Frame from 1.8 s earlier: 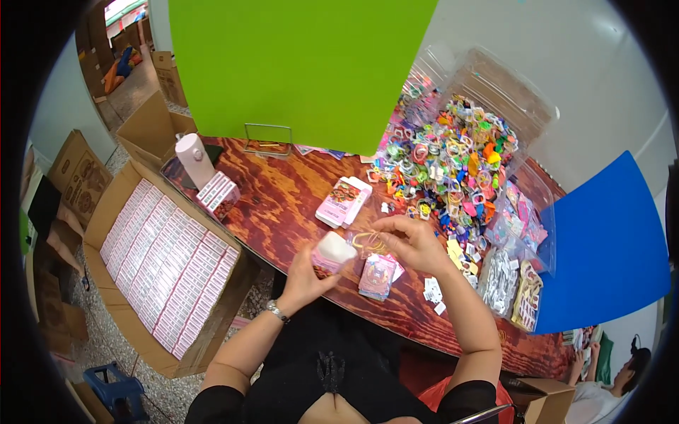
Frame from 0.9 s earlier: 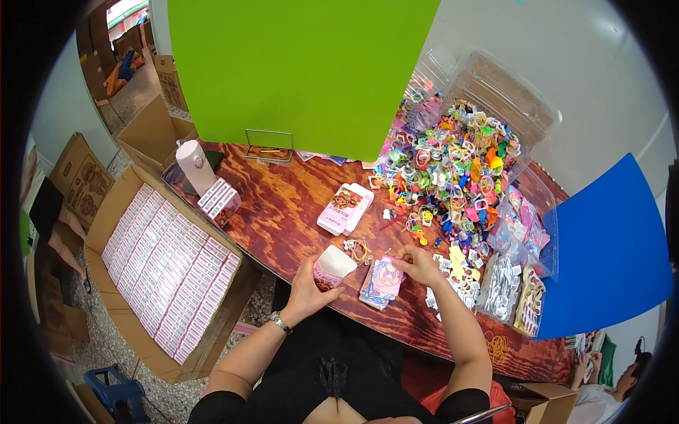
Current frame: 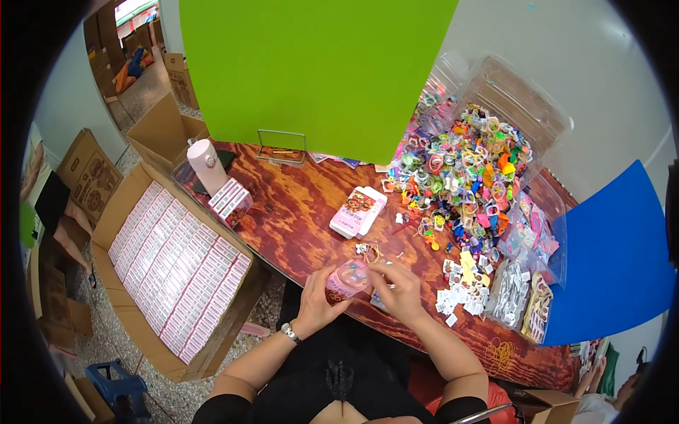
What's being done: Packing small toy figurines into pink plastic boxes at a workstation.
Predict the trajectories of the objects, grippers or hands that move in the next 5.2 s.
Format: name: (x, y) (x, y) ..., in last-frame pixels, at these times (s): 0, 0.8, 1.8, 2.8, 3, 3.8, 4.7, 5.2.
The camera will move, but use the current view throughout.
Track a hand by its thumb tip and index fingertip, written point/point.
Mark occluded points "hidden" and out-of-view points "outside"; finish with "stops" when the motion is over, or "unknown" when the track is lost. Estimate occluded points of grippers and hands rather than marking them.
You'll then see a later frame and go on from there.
pink printed toy box: (345, 283) (329, 269) (330, 269) (353, 264) (350, 270) (368, 273) (366, 279) (366, 278)
left hand: (350, 299)/(334, 265) (336, 287)/(316, 256) (343, 289)/(321, 253) (357, 288)/(343, 250) (355, 293)/(340, 254) (369, 293)/(363, 254) (368, 301)/(359, 261) (367, 301)/(357, 262)
right hand: (370, 278)/(370, 269) (376, 251)/(380, 246) (346, 256)/(345, 241) (418, 210)/(408, 195) (582, 115)/(589, 110) (469, 272)/(469, 263) (452, 269)/(458, 268) (451, 276)/(455, 273)

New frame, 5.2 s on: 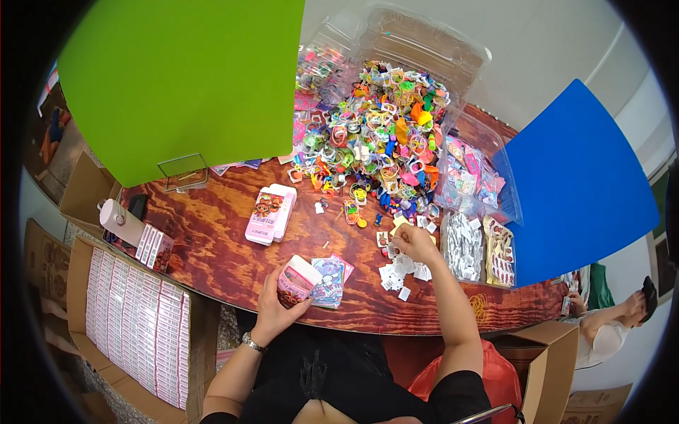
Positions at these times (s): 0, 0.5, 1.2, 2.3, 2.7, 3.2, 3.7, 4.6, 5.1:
pink printed toy box: (298, 280) (298, 282) (299, 276) (286, 296) (281, 290) (282, 288) (282, 289) (172, 250) (169, 242)
small white packet: hidden (390, 250) (306, 270) hidden hidden hidden hidden hidden hidden
left hand: (308, 301)/(284, 266) (309, 302)/(285, 266) (309, 291)/(285, 262) (303, 303)/(275, 289) (304, 300)/(272, 278) (300, 300)/(262, 266) (297, 300)/(256, 267) (185, 254)/(172, 236) (177, 246)/(158, 231)
right hand: (392, 245)/(396, 240) (392, 247)/(397, 243) (317, 267)/(320, 263) (302, 303)/(295, 293) (299, 296)/(290, 287) (296, 290)/(286, 280) (297, 289)/(289, 277) (271, 245)/(266, 218) (274, 252)/(266, 235)

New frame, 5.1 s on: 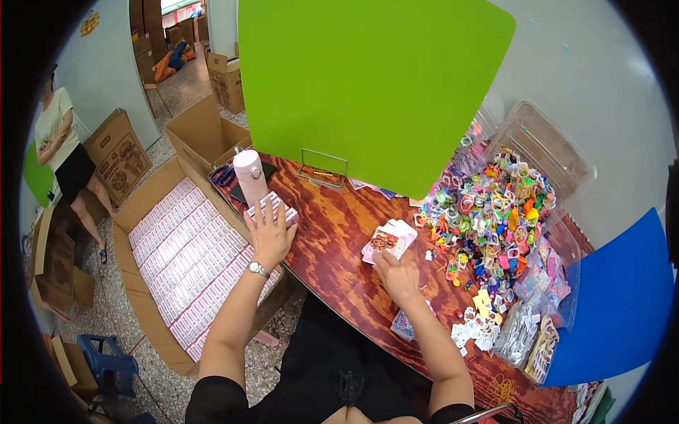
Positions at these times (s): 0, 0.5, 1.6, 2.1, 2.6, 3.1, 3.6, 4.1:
pink printed toy box: (384, 243) (354, 261) (375, 289) (369, 288) (367, 294) stops
left hand: (291, 225)/(282, 203) (369, 273)/(360, 254) (374, 302)/(370, 277) (369, 302)/(362, 265) (366, 304)/(359, 267) (365, 303)/(358, 265) (384, 316)/(369, 268) (379, 318)/(366, 276)
right hand: (376, 273)/(376, 257) (363, 313)/(356, 304) (388, 284)/(386, 277) (378, 291)/(377, 281) (373, 304)/(375, 288) (373, 297)/(380, 278) (396, 291)/(393, 281) (456, 265)/(460, 258)

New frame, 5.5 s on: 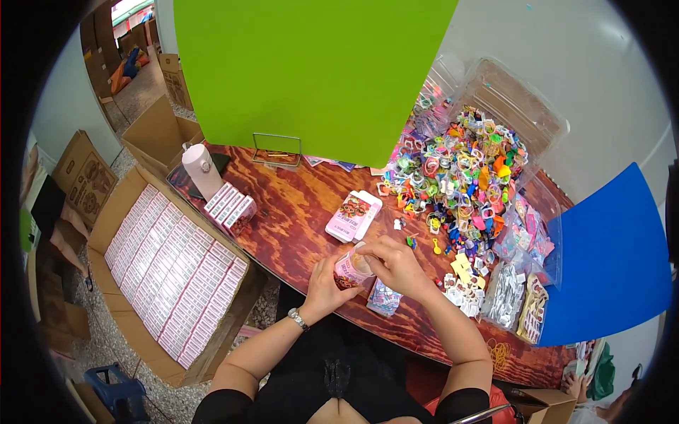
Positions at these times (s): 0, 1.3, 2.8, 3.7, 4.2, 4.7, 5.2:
blue cartoon card: (384, 297) (397, 276) (352, 265) (354, 266) hidden hidden hidden
right hand: (370, 256)/(363, 248) (413, 264)/(413, 262) (372, 249)/(365, 236) (381, 261)/(380, 250) (352, 289)/(353, 269) (361, 291)/(362, 269) (447, 285)/(455, 280)

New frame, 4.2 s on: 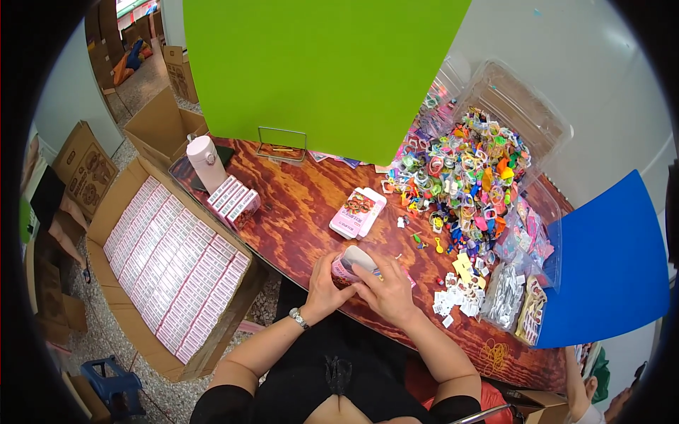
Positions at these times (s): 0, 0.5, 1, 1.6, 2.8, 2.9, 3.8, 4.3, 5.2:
pink printed toy box: (352, 266) (351, 271) (348, 269) (351, 271) (368, 271) (367, 271) (359, 281) (361, 278) (277, 218)
small white packet: hidden hidden hidden (438, 307) (389, 288) (385, 289) hidden hidden hidden
left hand: (357, 285)/(339, 253) (355, 288)/(340, 257) (354, 287)/(340, 255) (356, 287)/(342, 255) (374, 293)/(356, 250) (373, 294)/(358, 258) (368, 297)/(354, 259) (367, 293)/(350, 249) (285, 226)/(279, 200)
right hand: (357, 285)/(359, 265) (365, 288)/(367, 265) (449, 284)/(457, 280) (437, 309)/(443, 305) (387, 282)/(390, 270) (382, 283)/(383, 274) (374, 282)/(375, 271) (375, 283)/(372, 271) (347, 242)/(354, 215)

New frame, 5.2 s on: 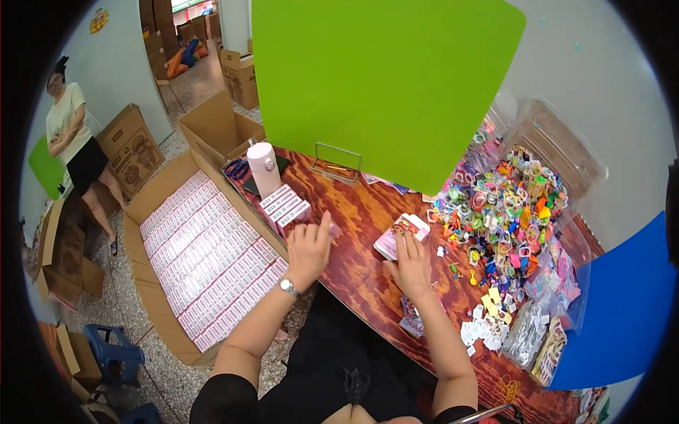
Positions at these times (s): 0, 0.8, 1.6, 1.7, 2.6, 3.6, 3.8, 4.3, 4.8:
pink printed toy box: (324, 230) (314, 240) stops
pink printed toy box: (399, 236) (381, 252) (382, 275) (383, 278) (379, 283) (380, 298) (380, 294) (388, 292) (389, 293)
colorful cartoon card: (435, 303) (435, 303) (435, 303) (435, 303) (435, 303) (435, 303) (419, 301) (425, 305) (421, 286)
left hand: (331, 239)/(330, 214) (366, 253)/(353, 233) (384, 290)/(372, 256) (382, 295)/(378, 264) (379, 298)/(372, 256) (389, 317)/(377, 269) (388, 316)/(379, 273) (391, 315)/(383, 275) (393, 310)/(381, 280)
right hand: (386, 263)/(397, 238) (386, 289)/(383, 277) (384, 289)/(388, 274) (387, 290)/(389, 275) (386, 286)/(387, 274) (400, 295)/(400, 286) (420, 300)/(436, 286) (433, 304)/(438, 289) (437, 288)/(440, 281)

